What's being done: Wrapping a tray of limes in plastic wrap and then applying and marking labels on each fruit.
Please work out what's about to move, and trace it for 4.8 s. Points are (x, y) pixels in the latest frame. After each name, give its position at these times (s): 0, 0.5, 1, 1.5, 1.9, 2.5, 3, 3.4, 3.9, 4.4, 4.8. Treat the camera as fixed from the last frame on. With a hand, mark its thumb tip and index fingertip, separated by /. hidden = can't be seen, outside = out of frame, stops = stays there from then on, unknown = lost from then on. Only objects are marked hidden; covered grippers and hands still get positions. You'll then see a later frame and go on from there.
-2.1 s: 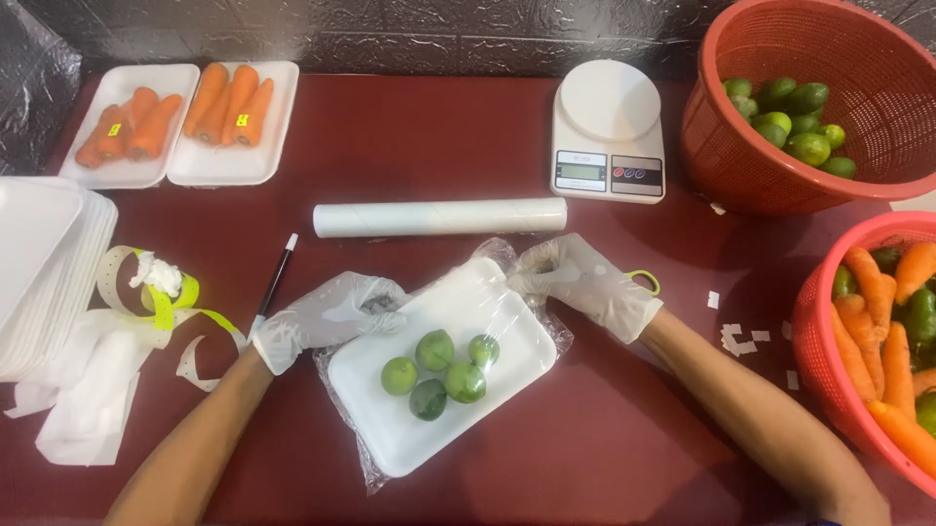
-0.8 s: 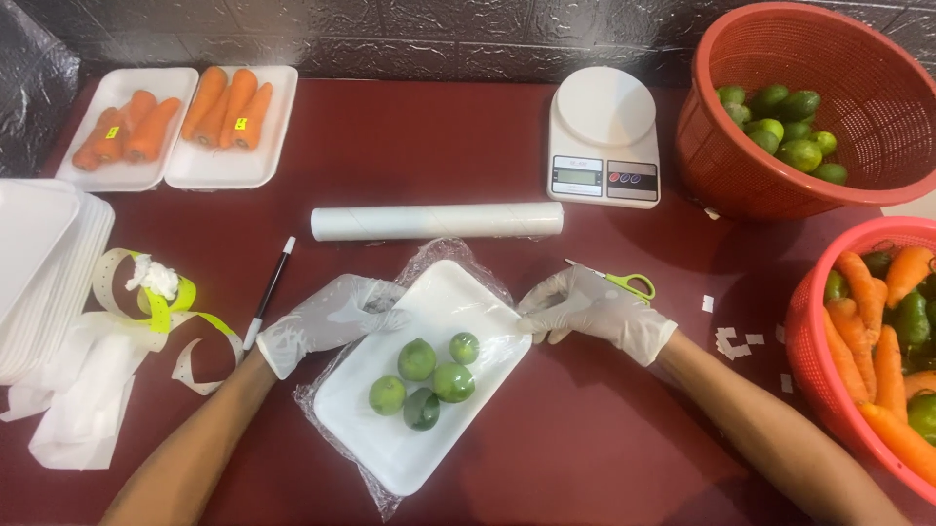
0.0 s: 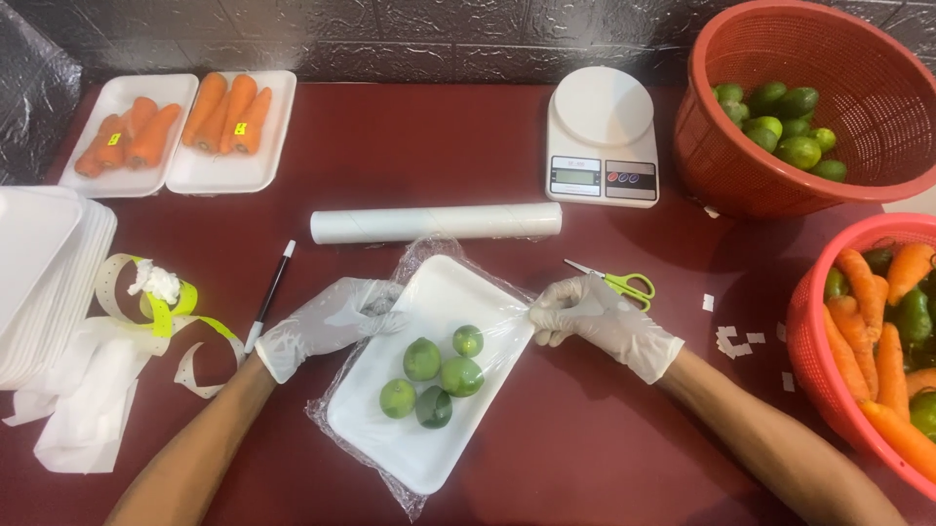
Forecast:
white foam tray of limes in plastic wrap: (429, 373) (430, 373) (433, 387) (446, 409) (440, 387) (437, 346) (434, 347) (435, 355) (454, 375) (466, 412) (470, 415)
left hand: (424, 325)/(424, 313) (427, 324)/(414, 325) (425, 336)/(423, 329) (429, 353)/(440, 330) (425, 329)/(431, 308) (412, 295)/(421, 284) (417, 291)/(426, 276) (423, 299)/(430, 284) (437, 320)/(441, 295) (461, 357)/(471, 336) (491, 308)/(488, 287)
right hand: (525, 325)/(531, 319) (516, 304)/(518, 302) (481, 291)/(483, 286) (450, 279)/(457, 280) (482, 270)/(486, 291) (519, 288)/(526, 281) (511, 269)/(512, 270) (518, 283)/(522, 276) (491, 282)/(492, 282) (492, 306)/(500, 305) (506, 311)/(513, 305)

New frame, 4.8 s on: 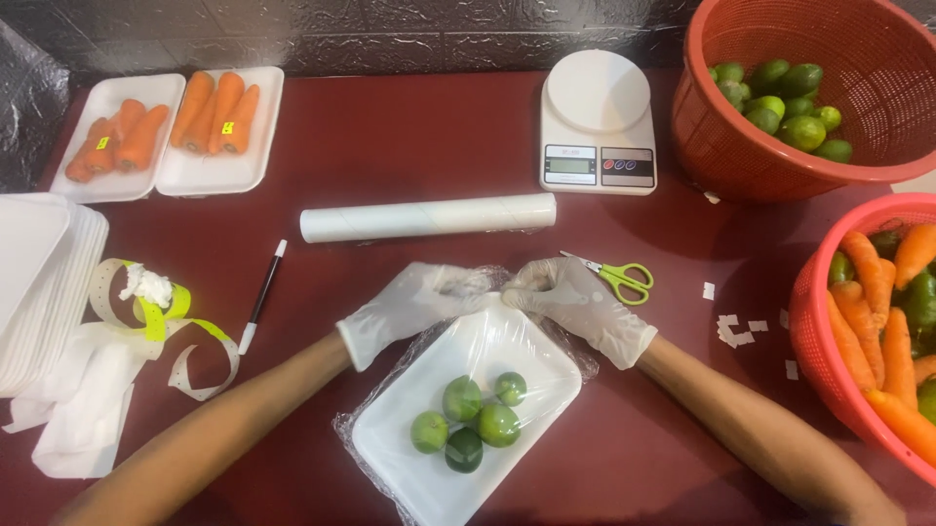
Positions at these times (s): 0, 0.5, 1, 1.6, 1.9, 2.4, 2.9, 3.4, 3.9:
white foam tray of limes in plastic wrap: (467, 411) (471, 405) (481, 386) (501, 383) (505, 384) (503, 377) (508, 369) stops
left hand: (486, 303)/(483, 280) (498, 264)/(500, 267) (507, 281)/(505, 274) (518, 305)/(513, 274) (512, 303)/(519, 272) (523, 296)/(528, 263) (508, 307)/(524, 264) (524, 297)/(534, 248) (486, 281)/(501, 255)
right hand: (501, 305)/(508, 298) (509, 303)/(512, 288) (523, 287)/(525, 276) (526, 288)/(528, 272) (528, 308)/(523, 290) (528, 306)/(530, 290) (532, 299)/(529, 282) (528, 306)/(531, 294) (537, 305)/(531, 287)

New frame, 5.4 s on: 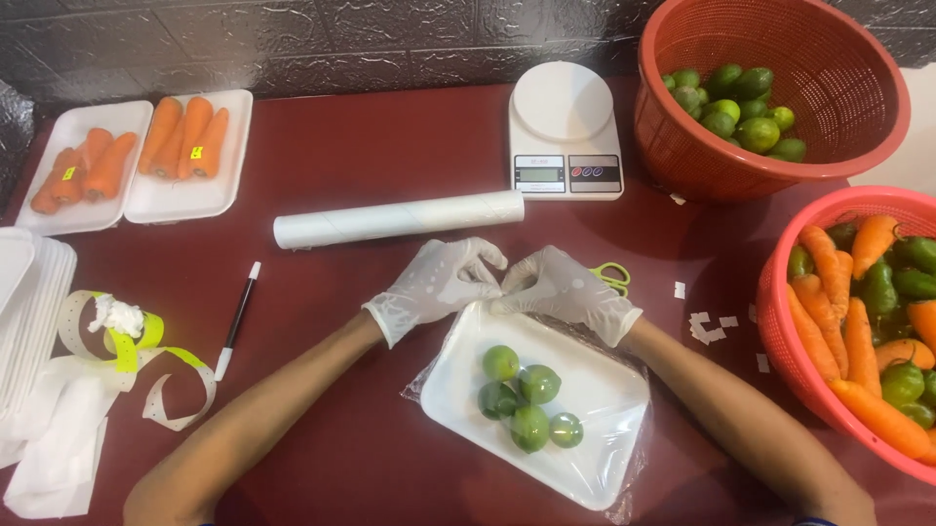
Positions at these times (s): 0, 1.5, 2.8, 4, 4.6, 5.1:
white foam tray of limes in plastic wrap: (535, 402) (548, 398) (532, 388) (506, 379) (482, 377) (462, 381)
left hand: (497, 294)/(500, 264) (486, 311)/(493, 265) (483, 283)/(484, 250) (440, 295)/(448, 259) (434, 288)/(431, 246) (457, 294)/(483, 271)
right hand: (495, 318)/(496, 298) (503, 294)/(507, 280) (501, 281)/(501, 269) (521, 253)/(522, 242) (521, 275)/(535, 271) (515, 311)/(514, 285)

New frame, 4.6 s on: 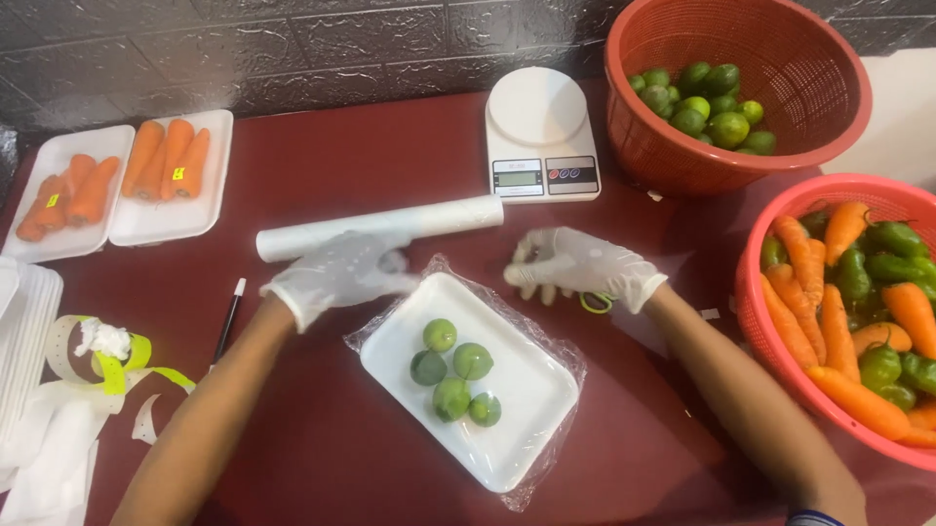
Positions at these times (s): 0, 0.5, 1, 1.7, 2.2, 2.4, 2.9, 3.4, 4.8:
white foam tray of limes in plastic wrap: (468, 381) (447, 386) (424, 393) (398, 382) (388, 380) (400, 381) (433, 391) (442, 366) (435, 382)
left hand: (416, 295)/(413, 254) (438, 300)/(464, 276) (474, 332)/(499, 248) (457, 279)/(462, 271) (437, 270)/(444, 256) (428, 278)/(436, 266) (446, 311)/(451, 293) (439, 291)/(443, 272) (440, 269)/(443, 262)
right hand: (500, 278)/(517, 274) (496, 314)/(496, 288) (512, 357)/(519, 317) (485, 338)/(481, 297) (484, 328)/(478, 304) (486, 308)/(480, 280) (482, 290)/(479, 270) (481, 312)/(471, 280) (471, 280)/(459, 252)

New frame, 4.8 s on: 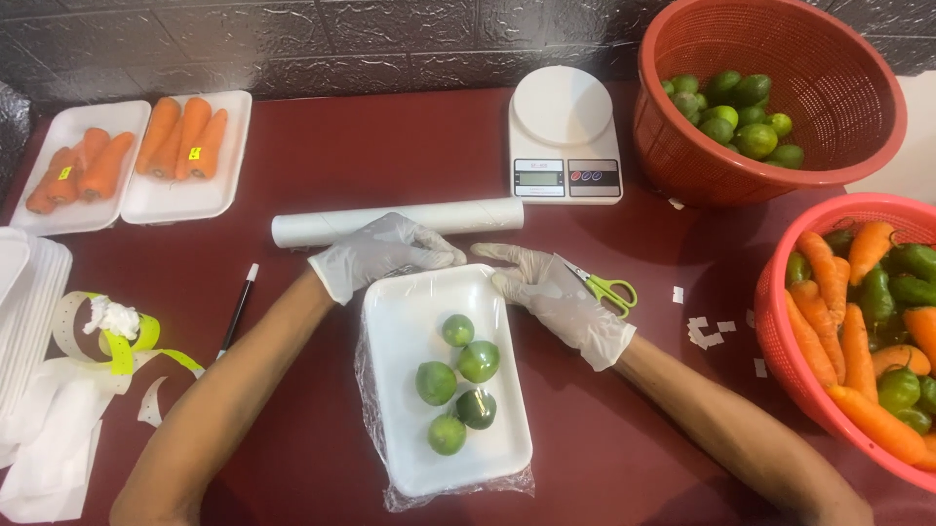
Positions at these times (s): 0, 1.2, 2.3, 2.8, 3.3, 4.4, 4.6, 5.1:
white foam tray of limes in plastic wrap: (448, 380) (460, 396) (490, 365) (506, 355) (504, 356) (490, 323) (486, 322) (503, 347)
left hand: (460, 266)/(462, 259) (461, 281)/(462, 272) (447, 270)/(454, 268) (458, 273)/(463, 266) (477, 273)/(478, 261) (470, 247)/(474, 241) (469, 241)/(473, 233) (501, 267)/(518, 248)
right hand: (489, 279)/(477, 250) (479, 286)/(460, 290) (514, 259)/(489, 266) (520, 231)/(485, 232) (520, 255)/(509, 246) (540, 229)/(524, 215) (539, 237)/(517, 216) (559, 273)/(492, 226)

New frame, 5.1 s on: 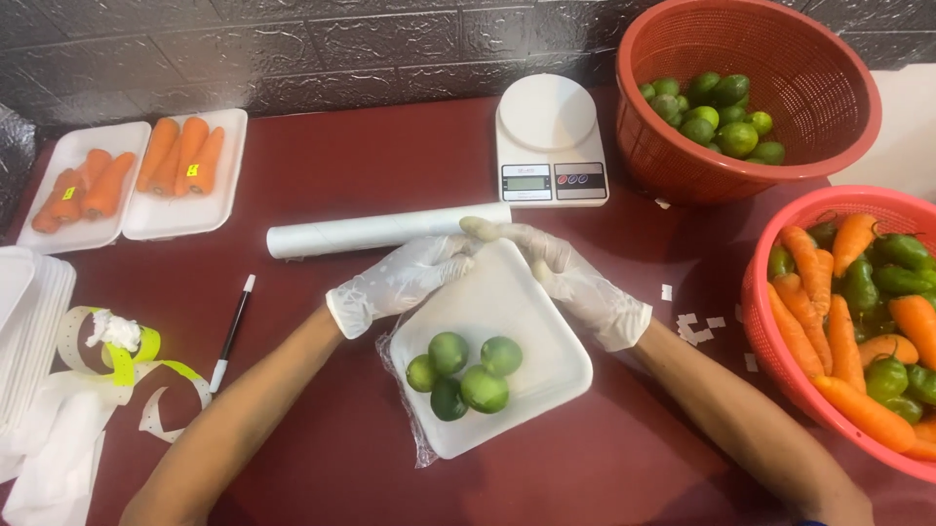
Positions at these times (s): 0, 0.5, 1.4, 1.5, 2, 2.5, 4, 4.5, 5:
white foam tray of limes in plastic wrap: (490, 348) (483, 346) (487, 367) (478, 369) (439, 382) (431, 376) (409, 335) (421, 344) (419, 340)
left hand: (488, 270)/(505, 252) (504, 270)/(509, 262) (471, 284)/(480, 258) (472, 289)/(479, 263) (456, 306)/(468, 280) (455, 309)/(467, 280) (344, 268)/(351, 271) (358, 271)/(366, 281) (349, 271)/(364, 279)
right hand: (537, 272)/(475, 230) (498, 225)/(485, 255) (505, 272)/(505, 277) (509, 282)/(506, 283) (502, 312)/(499, 311) (483, 318)/(481, 313) (477, 320)/(470, 312) (464, 308)/(459, 291) (458, 301)/(464, 294)

